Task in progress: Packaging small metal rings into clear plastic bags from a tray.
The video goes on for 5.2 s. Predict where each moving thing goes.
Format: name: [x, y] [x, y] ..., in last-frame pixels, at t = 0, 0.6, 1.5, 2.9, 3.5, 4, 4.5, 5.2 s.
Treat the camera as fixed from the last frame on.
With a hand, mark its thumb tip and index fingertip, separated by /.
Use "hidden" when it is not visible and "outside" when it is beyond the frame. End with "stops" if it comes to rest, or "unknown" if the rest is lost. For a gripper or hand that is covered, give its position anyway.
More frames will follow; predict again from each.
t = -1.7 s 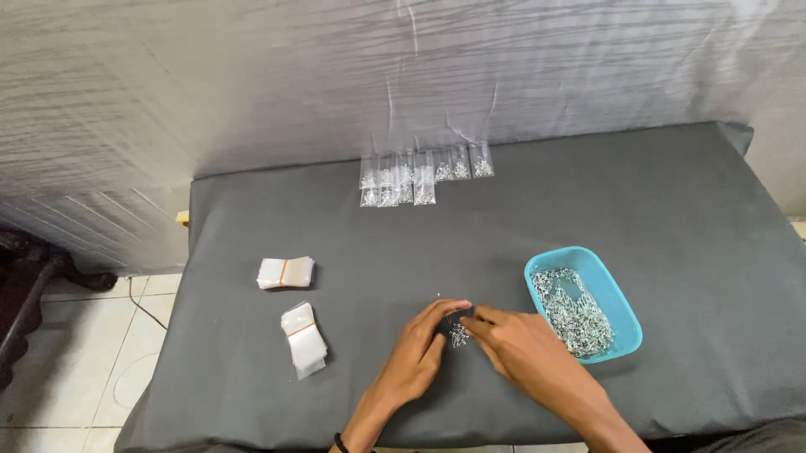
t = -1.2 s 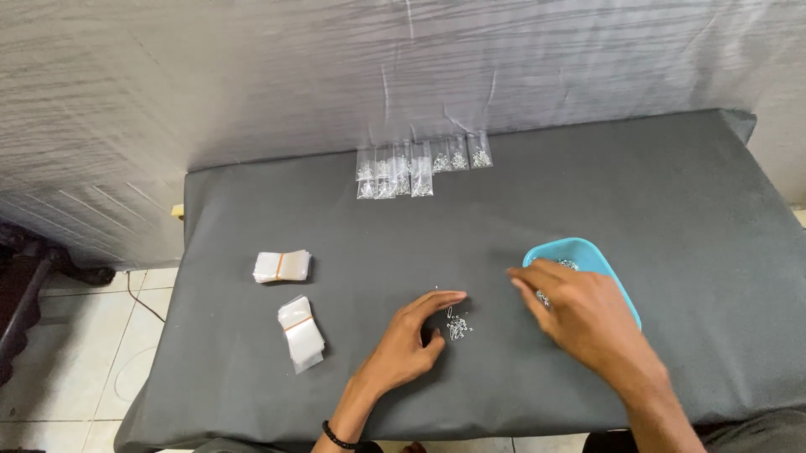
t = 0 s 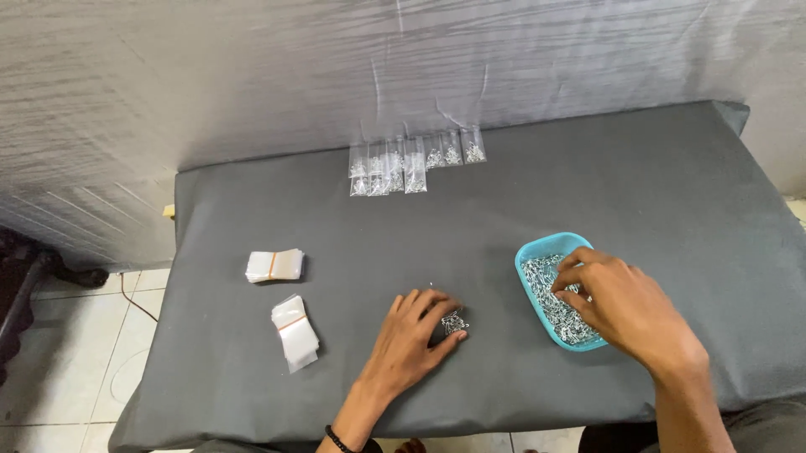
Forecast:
left hand: [463, 333]/[459, 307] [465, 339]/[465, 296] [448, 324]/[460, 305] [461, 331]/[463, 313] [445, 341]/[460, 305] [454, 331]/[462, 310] [447, 339]/[462, 305] [447, 332]/[462, 304]
right hand: [570, 298]/[561, 294] [492, 306]/[489, 299] [544, 301]/[532, 270] [496, 318]/[491, 307] [515, 308]/[502, 277] [547, 306]/[542, 290] [557, 297]/[556, 282] [557, 295]/[546, 278]

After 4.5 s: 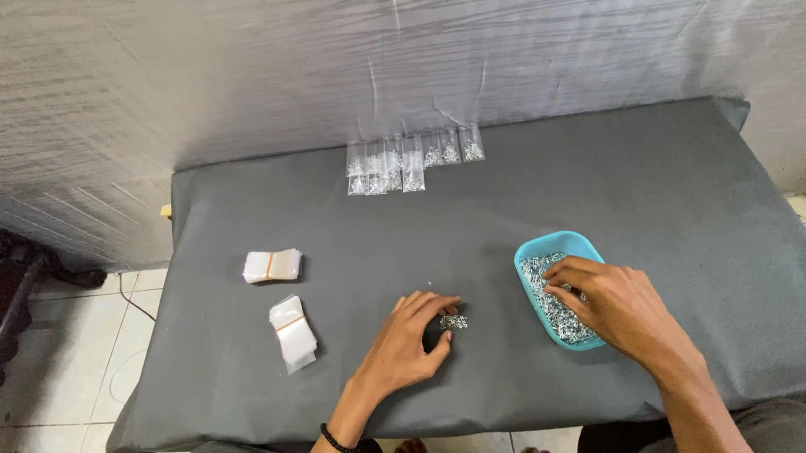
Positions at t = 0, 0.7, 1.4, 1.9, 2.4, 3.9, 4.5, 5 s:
left hand: [444, 337]/[459, 303] [444, 330]/[460, 302] [444, 330]/[459, 302] [444, 330]/[460, 302] [443, 327]/[461, 302] [453, 331]/[464, 316] [455, 330]/[461, 328] [457, 330]/[458, 325]

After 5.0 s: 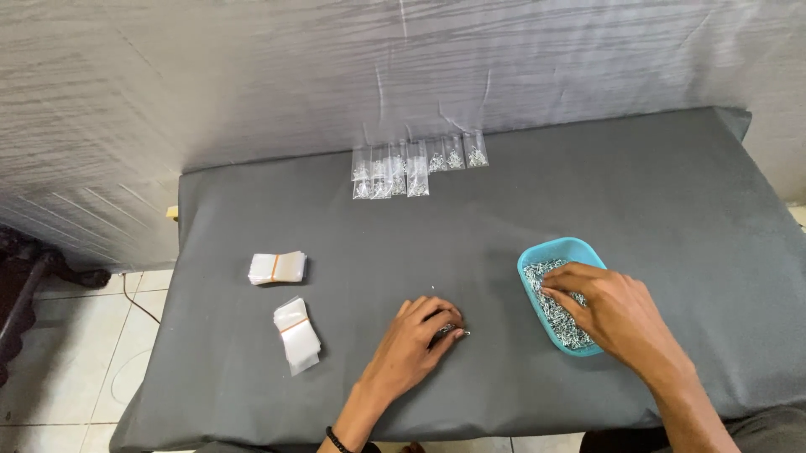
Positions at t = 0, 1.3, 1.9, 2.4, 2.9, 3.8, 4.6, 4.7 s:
left hand: [459, 334]/[460, 329] [461, 345]/[464, 326] [457, 333]/[463, 327] [458, 342]/[462, 327] [455, 351]/[462, 325] [463, 341]/[465, 330] [464, 344]/[468, 329] [464, 348]/[469, 326]
right hand: [552, 297]/[551, 287] [493, 332]/[475, 313] [547, 316]/[545, 303] [558, 291]/[557, 280] [479, 361]/[455, 337] [552, 305]/[545, 288] [558, 284]/[559, 275] [537, 304]/[534, 293]

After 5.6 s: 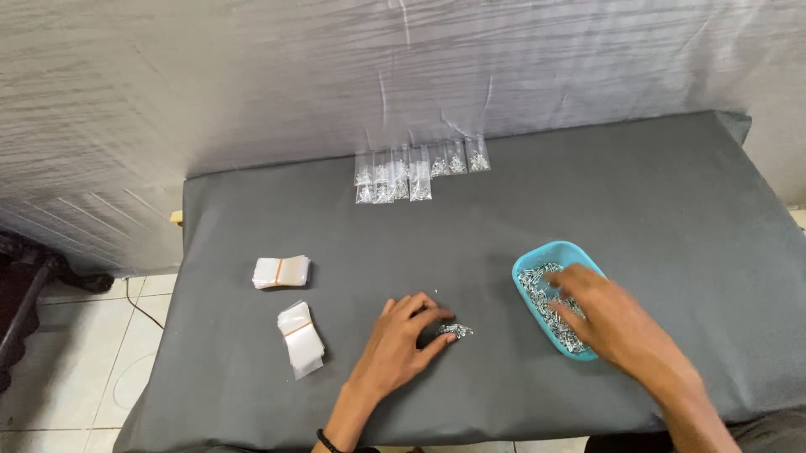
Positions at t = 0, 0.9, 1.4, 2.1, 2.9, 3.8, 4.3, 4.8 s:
left hand: [452, 337]/[451, 319] [442, 334]/[459, 320] [450, 348]/[460, 322] [460, 334]/[466, 312] [436, 342]/[473, 334] [455, 341]/[469, 321] [466, 345]/[464, 315] [443, 319]/[454, 308]
right hand: [555, 310]/[551, 281] [550, 297]/[555, 290] [473, 343]/[460, 329] [544, 310]/[539, 288] [546, 303]/[545, 290] [541, 289]/[533, 271] [476, 347]/[460, 324] [474, 344]/[463, 314]

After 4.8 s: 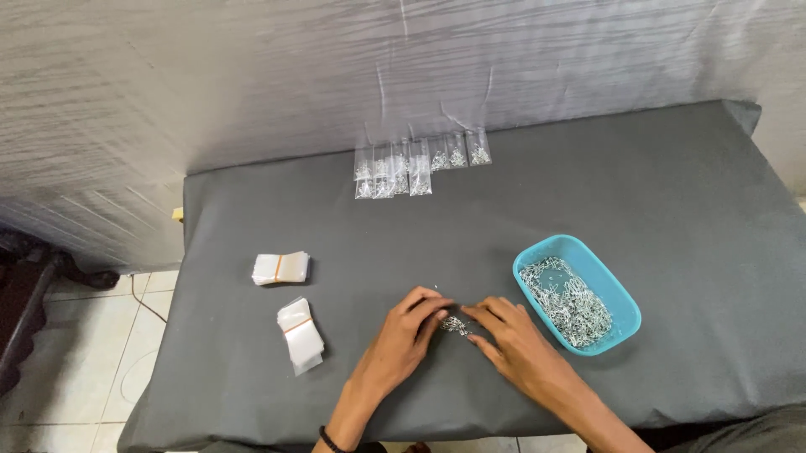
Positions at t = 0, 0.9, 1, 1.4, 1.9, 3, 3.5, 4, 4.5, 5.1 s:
rubber-banded bundle of clear plastic bags: [300, 335] [300, 335] [300, 335] [300, 335] [300, 335] [304, 338] [306, 336] [299, 319] [317, 322] [317, 322]
small clear plastic bag: hidden hidden hidden hidden hidden hidden hidden hidden [310, 259] [445, 304]
left hand: [441, 317]/[453, 306] [455, 337]/[459, 320] [456, 339]/[457, 323] [431, 341]/[455, 318] [431, 343]/[456, 317] [288, 316]/[294, 314] [292, 319]/[286, 320] [268, 302]/[261, 306] [287, 273]/[290, 272] [430, 300]/[431, 301]
right hand: [473, 342]/[463, 313] [472, 336]/[463, 326] [480, 335]/[464, 315] [552, 309]/[543, 286] [568, 284]/[559, 277] [479, 331]/[460, 311] [482, 324]/[467, 306] [469, 321]/[467, 305] [477, 314]/[471, 297] [465, 320]/[461, 307]

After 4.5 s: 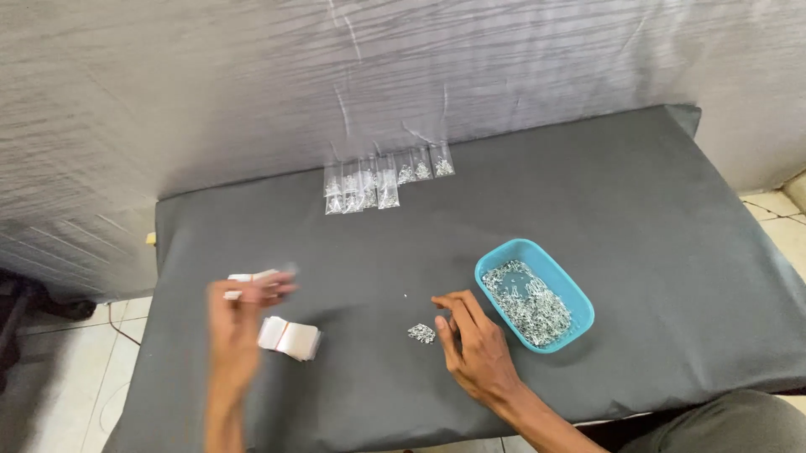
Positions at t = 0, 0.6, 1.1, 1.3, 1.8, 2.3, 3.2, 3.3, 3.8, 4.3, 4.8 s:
small clear plastic bag: [275, 277] [409, 313] [417, 318] [416, 317] [418, 323] [422, 320] [414, 315] [412, 315] [395, 311] [381, 302] [387, 305]
left hand: [250, 291]/[255, 290] [394, 310]/[396, 310] [402, 308]/[401, 319] [403, 317]/[406, 294] [403, 317]/[415, 306] [408, 322]/[418, 306] [404, 318]/[414, 307] [406, 322]/[414, 305] [400, 316]/[402, 311] [387, 306]/[389, 298] [393, 308]/[393, 300]
right hand: [440, 321]/[435, 304] [430, 327]/[426, 315] [434, 320]/[431, 327] [433, 319]/[434, 321] [433, 319]/[436, 325] [424, 329]/[424, 319] [425, 328]/[420, 318] [424, 329]/[423, 324] [426, 324]/[425, 320] [419, 349]/[421, 322] [420, 343]/[421, 334]

